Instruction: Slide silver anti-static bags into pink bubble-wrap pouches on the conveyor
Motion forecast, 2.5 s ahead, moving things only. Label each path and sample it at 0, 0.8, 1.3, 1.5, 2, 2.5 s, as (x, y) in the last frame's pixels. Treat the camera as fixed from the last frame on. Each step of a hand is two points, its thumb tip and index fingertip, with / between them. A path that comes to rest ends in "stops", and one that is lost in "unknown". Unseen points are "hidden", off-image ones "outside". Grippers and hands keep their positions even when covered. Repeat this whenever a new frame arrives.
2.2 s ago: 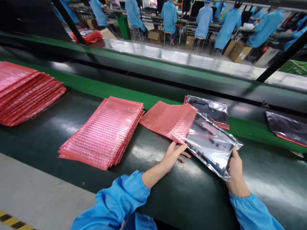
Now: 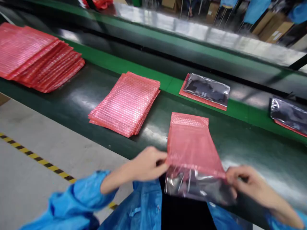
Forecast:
pink bubble-wrap pouch: (193, 146) (205, 106) (148, 84) (117, 94) (124, 103) (122, 102)
silver anti-static bag: (207, 89) (207, 89) (207, 89) (207, 89) (199, 82) (208, 95)
pink bubble-wrap pouch: (202, 100) (202, 100) (202, 100) (202, 100) (189, 92) (193, 105)
left hand: (172, 165)/(164, 175) (201, 80)/(210, 115) (129, 100)/(127, 93) (109, 111)/(106, 102) (112, 123)/(92, 111) (173, 100)/(181, 105)
right hand: (226, 179)/(230, 191) (233, 126)/(230, 128) (182, 120)/(175, 120) (196, 98)/(197, 100) (199, 97)/(203, 102) (201, 110)/(202, 121)

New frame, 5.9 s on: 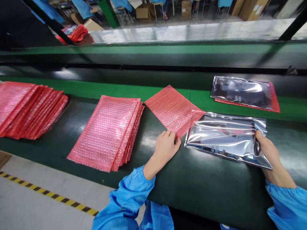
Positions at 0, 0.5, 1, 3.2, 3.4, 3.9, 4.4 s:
silver anti-static bag: (226, 139) (229, 135) hidden (172, 200) (189, 126) (269, 118) hidden
pink bubble-wrap pouch: (174, 111) (174, 115) (169, 113) (178, 172) (184, 159) (240, 134) (249, 123)
left hand: (176, 138)/(176, 141) (191, 145)/(188, 148) (194, 142)/(191, 137) (150, 184)/(139, 197) (125, 172)/(113, 194) (179, 126)/(161, 151) (212, 93)/(212, 117)

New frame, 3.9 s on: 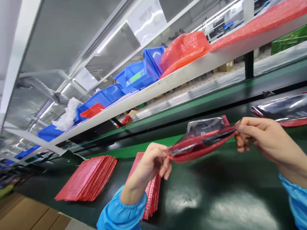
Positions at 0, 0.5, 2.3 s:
pink bubble-wrap pouch: (201, 150) (214, 143) (139, 176)
silver anti-static bag: (205, 125) (205, 125) (191, 133)
pink bubble-wrap pouch: (224, 120) (224, 120) (193, 141)
left hand: (168, 151)/(164, 163) (183, 135)/(194, 146) (140, 197)/(135, 220)
right hand: (228, 125)/(233, 136) (231, 121)/(232, 131) (199, 139)/(201, 136)

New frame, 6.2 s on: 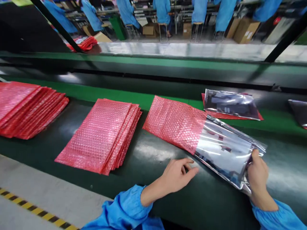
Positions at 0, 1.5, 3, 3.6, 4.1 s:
silver anti-static bag: (226, 151) (186, 219) outside (190, 105) (198, 97)
pink bubble-wrap pouch: (175, 123) (182, 143) (179, 188) (188, 127) (192, 117)
left hand: (197, 170)/(197, 164) (169, 180)/(168, 160) outside (145, 112)/(137, 133) (162, 102)/(145, 115)
right hand: (251, 149)/(245, 158) (212, 175)/(214, 181) outside (238, 117)/(238, 124) (244, 110)/(242, 117)

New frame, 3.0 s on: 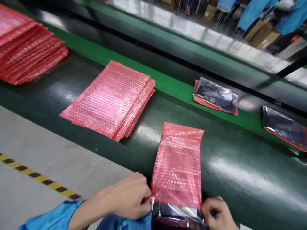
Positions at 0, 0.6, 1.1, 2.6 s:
silver anti-static bag: (177, 213) (237, 88) (240, 84) hidden
pink bubble-wrap pouch: (178, 165) (208, 113) (211, 105) (208, 118)
left hand: (144, 199)/(137, 205) (192, 83)/(181, 100) (206, 79)/(188, 87) (216, 81)/(214, 121)
right hand: (200, 207)/(202, 216) (269, 110)/(264, 117) (271, 107)/(266, 112) (242, 167)/(235, 174)

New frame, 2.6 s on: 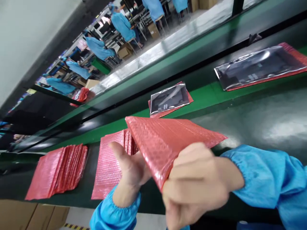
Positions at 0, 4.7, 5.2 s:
pink bubble-wrap pouch: (168, 141) (115, 164) (115, 164)
silver anti-static bag: (169, 99) hidden (228, 129)
pink bubble-wrap pouch: (170, 111) (170, 117) (169, 119)
left hand: (115, 143)/(170, 143) (180, 140)/(178, 142) (181, 145)/(183, 148)

